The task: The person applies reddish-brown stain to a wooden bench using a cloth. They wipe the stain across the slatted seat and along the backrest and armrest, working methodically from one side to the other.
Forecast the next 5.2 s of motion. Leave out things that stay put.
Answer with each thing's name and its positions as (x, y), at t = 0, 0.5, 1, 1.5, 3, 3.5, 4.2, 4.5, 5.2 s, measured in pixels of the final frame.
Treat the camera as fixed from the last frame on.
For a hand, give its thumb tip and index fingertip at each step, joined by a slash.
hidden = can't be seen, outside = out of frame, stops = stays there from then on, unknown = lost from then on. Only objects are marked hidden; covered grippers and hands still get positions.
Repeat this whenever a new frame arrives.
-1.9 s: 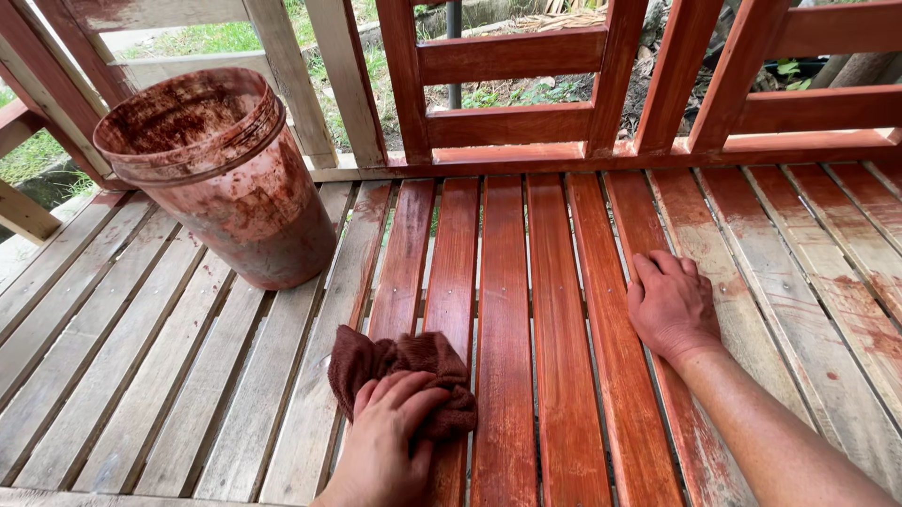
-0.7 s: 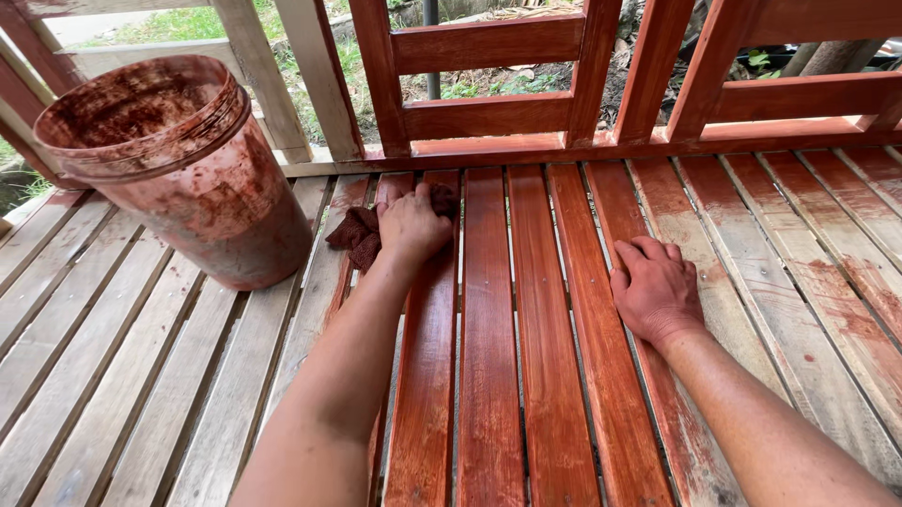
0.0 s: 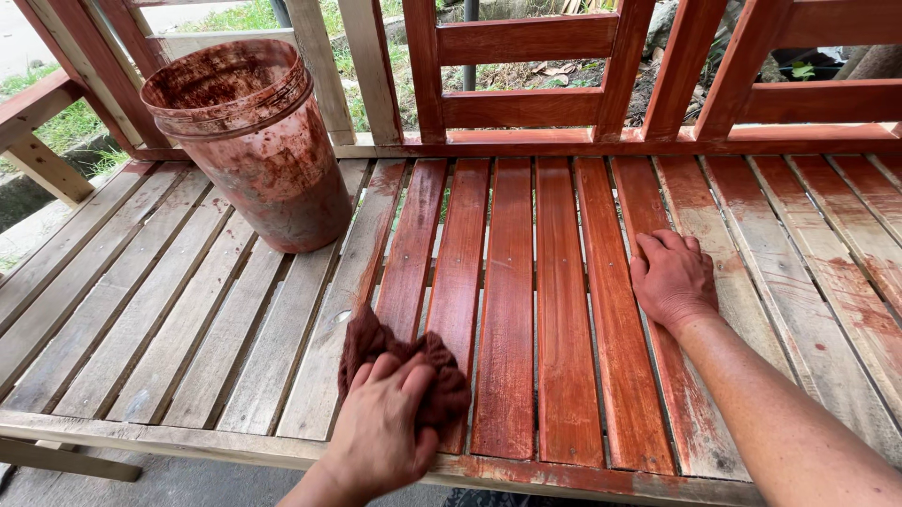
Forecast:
reddish-brown stained cloth: (406, 366) (390, 419) (544, 267) (742, 434) (741, 361) (625, 213) (639, 370) (635, 336) (641, 272)
left hand: (426, 432)/(427, 377) (400, 495)/(402, 448) (507, 245)/(546, 209) outside/(783, 474) (731, 378)/(727, 328) (636, 207)/(636, 183) (664, 384)/(646, 348) (644, 326)/(633, 293) (646, 226)/(633, 207)
right hand: (639, 259)/(642, 238) (640, 259)/(644, 239) (698, 232)/(675, 227) (872, 280)/(827, 275) (798, 283)/(778, 288) (747, 269)/(731, 270) (711, 272)/(694, 276) (710, 284)/(695, 285) (721, 275)/(735, 253)

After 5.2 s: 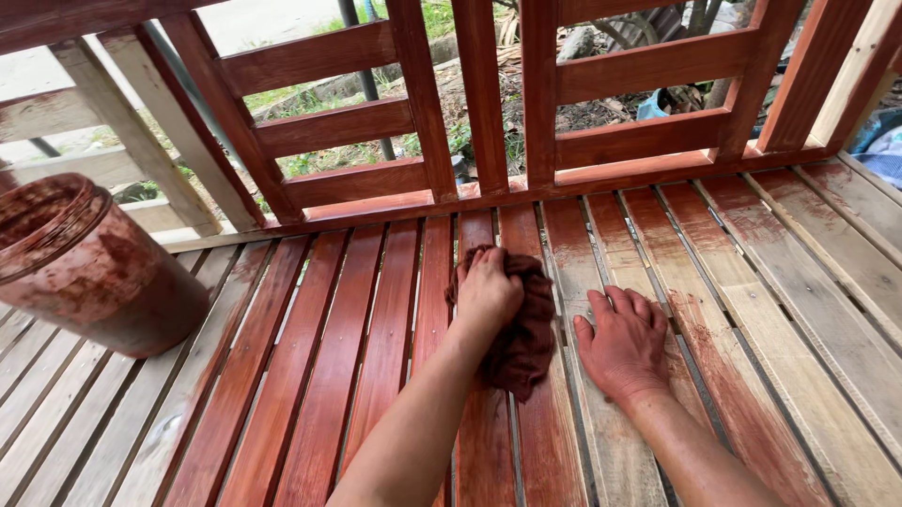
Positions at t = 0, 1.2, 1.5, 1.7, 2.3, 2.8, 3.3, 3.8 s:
reddish-brown stained cloth: (514, 321) (517, 387) (518, 321) (518, 280) (506, 254) (508, 332) (526, 482) (515, 423)
left hand: (511, 276)/(502, 258) (549, 369)/(508, 306) (544, 274)/(509, 250) (534, 241)/(503, 222) (538, 249)/(496, 226) (545, 340)/(501, 305) outside/(520, 462) (470, 384)/(474, 395)
right hand: (578, 319)/(594, 294) (579, 304)/(582, 287) (579, 298)/(582, 286) (580, 302)/(583, 289) (579, 295)/(576, 287) (575, 288)/(574, 282) (594, 298)/(593, 292) (603, 305)/(603, 299)

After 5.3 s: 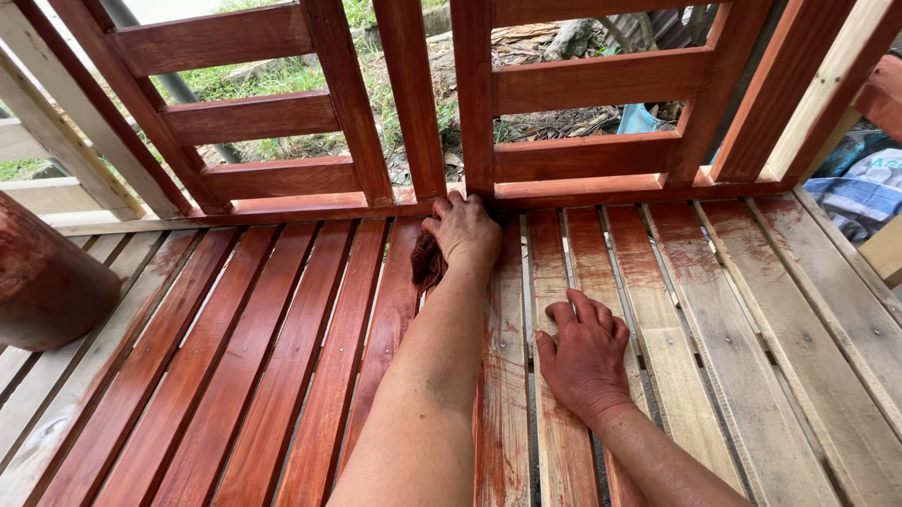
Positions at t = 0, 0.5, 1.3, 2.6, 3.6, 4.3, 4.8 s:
reddish-brown stained cloth: (433, 256) (441, 285) (465, 337) (471, 351) (497, 257) (503, 255) (501, 299)
left hand: (479, 218)/(472, 206) (482, 275)/(468, 250) (490, 387)/(476, 327) (501, 407)/(485, 347) (508, 229)/(481, 214) (496, 226)/(486, 207) (513, 291)/(484, 268)
right hand: (541, 335)/(553, 314) (546, 326)/(552, 307) (550, 323)/(554, 303) (546, 323)/(554, 306) (548, 330)/(555, 311) (549, 328)/(556, 311) (558, 310)/(557, 307)

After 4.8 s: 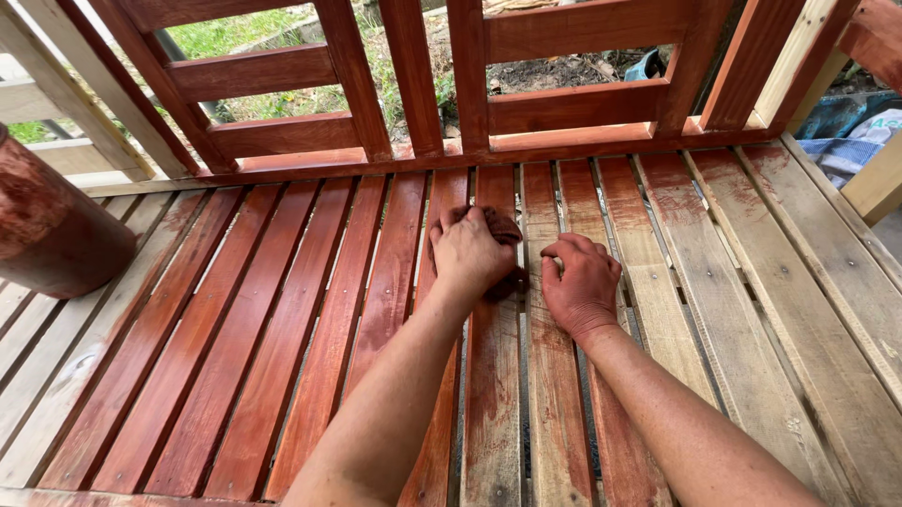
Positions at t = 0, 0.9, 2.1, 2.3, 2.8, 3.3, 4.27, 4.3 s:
reddish-brown stained cloth: (493, 253) (478, 353) (490, 232) (490, 266) (484, 335) (483, 409) (443, 497) (442, 491)
left hand: (504, 244)/(477, 224) (497, 338)/(484, 321) (510, 226)/(481, 204) (503, 260)/(480, 225) (504, 340)/(476, 302) (520, 427)/(471, 348) (456, 492)/(472, 458) (453, 486)/(471, 448)
right hand: (548, 262)/(547, 259) (549, 258)/(547, 255) (562, 251)/(562, 253) (568, 246)/(568, 248) (554, 297)/(555, 287) (545, 311)/(550, 284) stops

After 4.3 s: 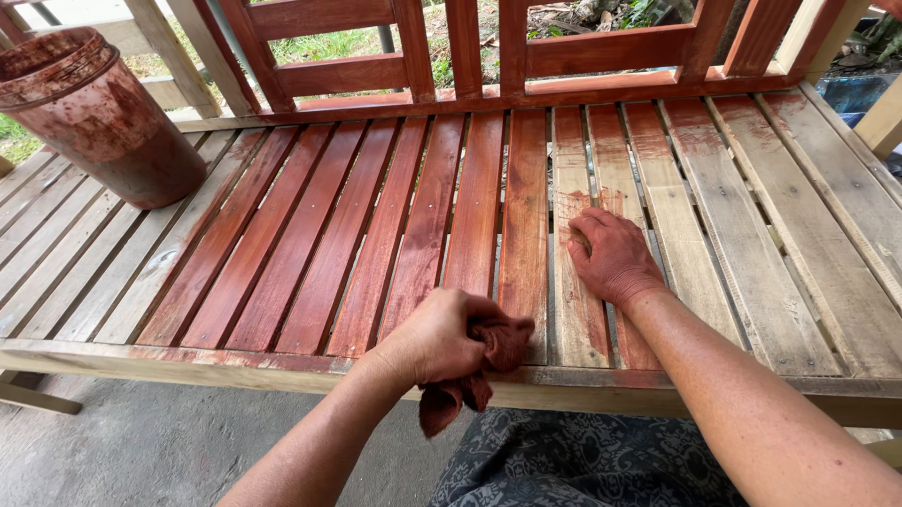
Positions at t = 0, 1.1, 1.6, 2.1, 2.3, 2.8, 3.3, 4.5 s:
reddish-brown stained cloth: (476, 363) (415, 343) (417, 366) (449, 227) (451, 223) (428, 330) (444, 266) (434, 338)
left hand: (487, 356)/(502, 333) (434, 340)/(436, 331) (434, 350)/(446, 332) (460, 200)/(467, 196) (462, 196)/(467, 193) (450, 324)/(443, 314) (453, 243)/(458, 240) (433, 327)/(445, 303)

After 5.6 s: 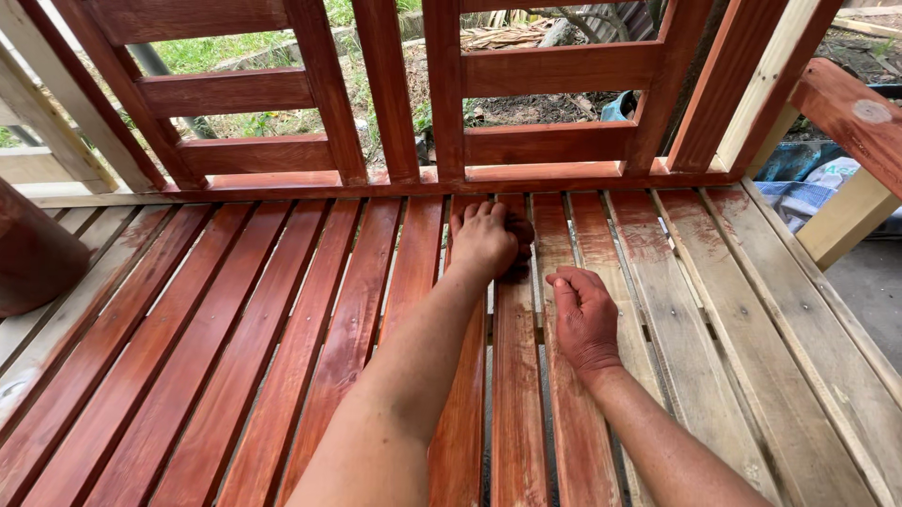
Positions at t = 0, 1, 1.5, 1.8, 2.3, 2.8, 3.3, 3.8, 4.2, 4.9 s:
reddish-brown stained cloth: (507, 239) (509, 364) (503, 299) (510, 346) (500, 323) (505, 240) (506, 278) (504, 249) (507, 252) (522, 450)
left hand: (505, 234)/(502, 211) (509, 359)/(504, 338) (462, 237)/(483, 230) (469, 229)/(477, 238) (545, 343)/(516, 281) (528, 224)/(510, 193) (535, 294)/(501, 240) (534, 233)/(494, 191) (529, 253)/(498, 221) (543, 496)/(530, 403)
right hand: (563, 282)/(553, 279) (574, 269)/(560, 270) (582, 276)/(567, 277) (582, 277)/(569, 278) (575, 281)/(564, 280) (569, 289)/(559, 288) (568, 287)/(556, 289) (565, 290)/(556, 292) (576, 283)/(563, 285) (578, 287)/(571, 288)

